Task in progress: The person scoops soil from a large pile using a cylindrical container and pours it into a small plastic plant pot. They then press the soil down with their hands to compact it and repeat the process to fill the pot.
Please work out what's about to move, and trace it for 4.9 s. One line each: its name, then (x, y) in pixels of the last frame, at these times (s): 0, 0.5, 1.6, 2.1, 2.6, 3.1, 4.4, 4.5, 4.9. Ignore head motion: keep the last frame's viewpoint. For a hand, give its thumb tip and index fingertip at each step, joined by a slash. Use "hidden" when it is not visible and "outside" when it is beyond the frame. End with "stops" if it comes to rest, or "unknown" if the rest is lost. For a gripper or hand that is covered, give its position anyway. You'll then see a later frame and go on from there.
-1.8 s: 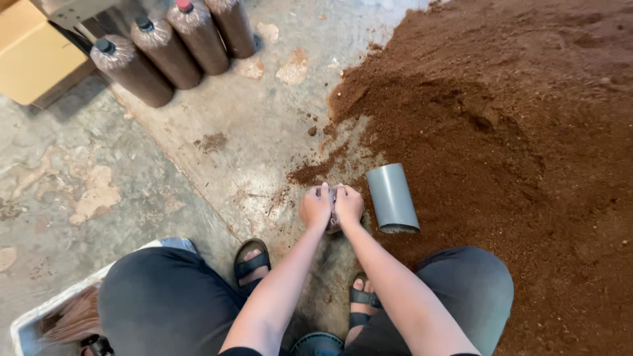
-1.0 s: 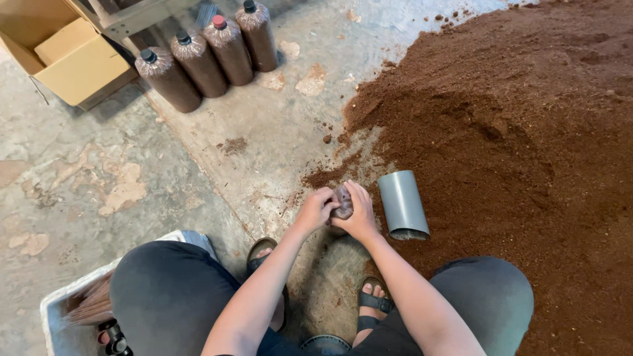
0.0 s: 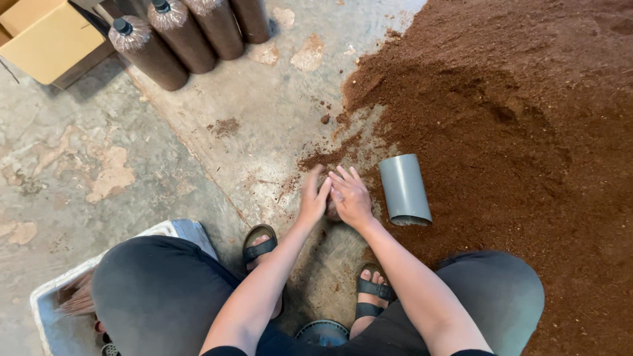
translucent plastic bag pot of soil: (331, 198) hidden (348, 199) (340, 200) (339, 198) (341, 197) (340, 198) (340, 201) (337, 210)
left hand: (328, 180)/(324, 167) (327, 186)/(334, 182) (338, 174)/(338, 175) (319, 203)/(332, 171) (339, 187)/(336, 189) (331, 196)/(340, 188) (347, 218)/(342, 168) (346, 201)/(346, 189) (348, 200)/(344, 200)
right hand: (330, 188)/(327, 179) (331, 197)/(328, 183) (357, 172)/(350, 175) (355, 224)/(358, 166) (328, 205)/(336, 171) (328, 208)/(340, 172) (328, 198)/(337, 178) (338, 198)/(336, 177) (339, 198)/(330, 182)

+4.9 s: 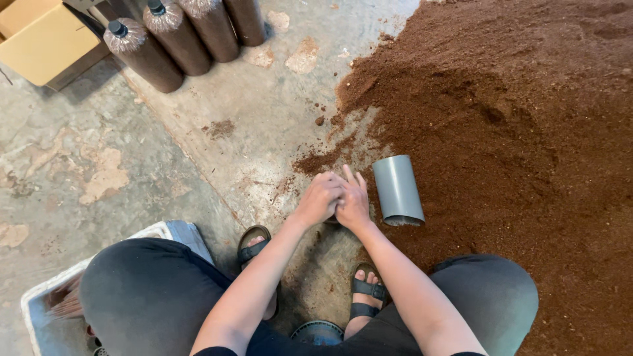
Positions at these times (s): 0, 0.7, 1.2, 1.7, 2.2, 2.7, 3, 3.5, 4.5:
translucent plastic bag pot of soil: (333, 210) (334, 204) (334, 200) (335, 200) (336, 204) (340, 200) (336, 202) (337, 197) (337, 193)
left hand: (344, 200)/(341, 199) (331, 183)/(334, 173) (317, 168)/(332, 179) (328, 174)/(328, 185) (339, 173)/(334, 176) (329, 198)/(321, 182) (317, 197)/(327, 194) (311, 208)/(323, 169) (317, 205)/(311, 163)
right hand: (335, 197)/(326, 182) (333, 188)/(333, 174) (361, 169)/(351, 166) (343, 177)/(339, 180) (335, 187)/(343, 173) (359, 188)/(361, 191) (343, 195)/(359, 184) (363, 190)/(366, 197) (349, 218)/(363, 177)

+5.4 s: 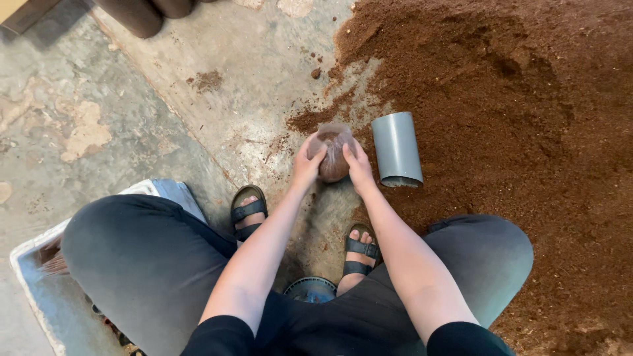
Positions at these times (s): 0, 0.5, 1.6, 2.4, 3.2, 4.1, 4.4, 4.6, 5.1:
translucent plastic bag pot of soil: (333, 154) (332, 153) (333, 149) (315, 140) stops
grey cylindrical pipe scoop: (397, 149) (397, 149) (397, 149) (397, 145) (394, 159) (361, 185) (368, 176) (380, 169) (401, 152)
left hand: (328, 148)/(320, 130) (307, 142)/(311, 126) (306, 142)/(322, 129) (276, 160)/(280, 140) (287, 176)/(287, 148) (361, 181)/(348, 168) (364, 176)/(355, 157) (370, 182)/(361, 157) (376, 146)/(378, 142)
right hand: (343, 141)/(347, 133) (346, 155)/(360, 123) (353, 164)/(361, 164) (383, 156)/(422, 134) (376, 175)/(391, 142) (347, 183)/(372, 191) (353, 174)/(385, 183) (368, 164)/(398, 174) (385, 144)/(410, 168)

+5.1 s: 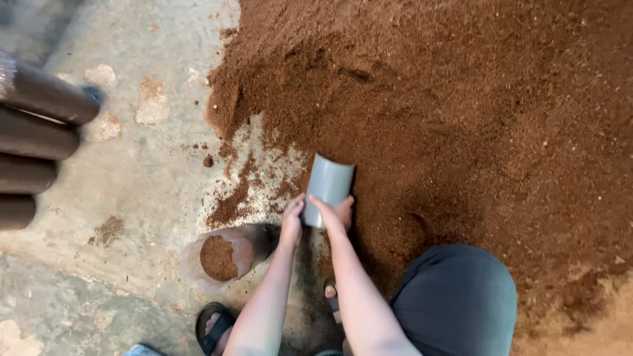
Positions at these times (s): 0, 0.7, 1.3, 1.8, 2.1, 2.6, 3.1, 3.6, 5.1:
translucent plastic bag pot of soil: (228, 254) (228, 254) (227, 253) (218, 261) (209, 263) (211, 262) (213, 261) (214, 261) (220, 262)
grey cylindrical pipe scoop: (328, 191) (329, 178) (290, 227) (273, 228) (265, 230) (272, 232) (274, 228) (275, 229) (310, 221)
left hand: (303, 198)/(305, 191) (284, 282)/(282, 277) (270, 290)/(258, 258) (266, 294)/(267, 257) (250, 298)/(237, 268) (243, 299)/(237, 266) (250, 297)/(244, 267) (252, 300)/(245, 266) (298, 266)/(287, 251)
right hand: (308, 196)/(347, 197) (321, 201)/(348, 171) (319, 269)/(284, 199) (306, 264)/(259, 205) (303, 265)/(251, 206) (305, 268)/(253, 206) (310, 264)/(254, 203) (313, 264)/(254, 204) (289, 237)/(331, 214)

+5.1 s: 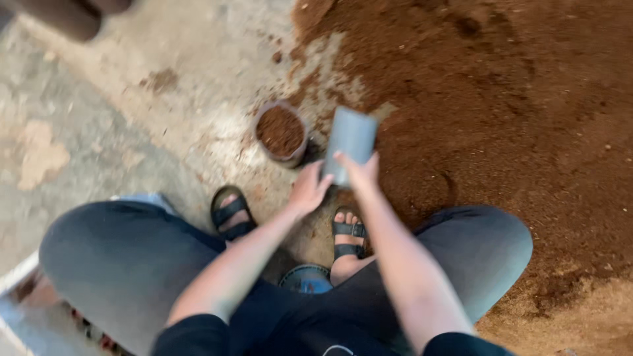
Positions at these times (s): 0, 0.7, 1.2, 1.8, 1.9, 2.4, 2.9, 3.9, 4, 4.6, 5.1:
translucent plastic bag pot of soil: (281, 134) (281, 134) (281, 134) (281, 134) (281, 134) (277, 133) (277, 132) (277, 132) (277, 132) (283, 137) (297, 154)
grey cylindrical pipe scoop: (350, 146) (357, 122) (378, 95) (373, 105) (370, 106) (347, 126) (348, 119) (356, 104) (354, 102) (356, 142) (352, 145)
left hand: (331, 176)/(323, 161) (329, 171)/(321, 160) (338, 190)/(338, 187) (307, 155)/(310, 147) (308, 165)/(290, 137) (311, 185)/(298, 160) (313, 184)/(301, 156) (303, 168)/(295, 155) (286, 155)/(283, 150) (271, 134)/(257, 148) (266, 163)/(268, 165)
right hand: (330, 150)/(369, 149) (340, 121)/(373, 137) (365, 91)/(394, 110) (380, 136)/(396, 89) (383, 142)/(391, 86) (363, 164)/(344, 92) (378, 151)/(337, 85) (377, 144)/(366, 74) (368, 141)/(369, 86) (331, 134)/(353, 132) (332, 149)/(338, 162)

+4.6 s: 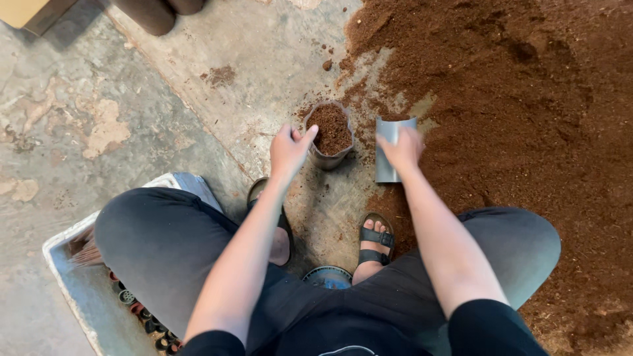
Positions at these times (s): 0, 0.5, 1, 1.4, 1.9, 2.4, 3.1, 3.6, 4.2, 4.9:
translucent plastic bag pot of soil: (329, 133) (339, 152) (334, 146) (332, 148) (326, 147) (331, 142) (330, 146) (331, 148) (329, 156) (328, 153)
left hand: (319, 130)/(303, 142) (309, 157)/(309, 160) (304, 142)/(306, 145) (307, 154)/(307, 159) (307, 151)/(305, 158) (307, 133)/(304, 145) (307, 146)/(307, 155) (303, 145)/(304, 156) (302, 155)/(301, 161) (303, 155)/(306, 162)
right hand: (373, 139)/(395, 140) (375, 151)/(378, 165) (363, 145)/(364, 159) (347, 144)/(359, 151) (338, 144)/(359, 152) (359, 139)/(370, 154) (353, 150)/(350, 157) (361, 139)/(360, 146) (357, 153)/(360, 164) (358, 159)/(358, 165)

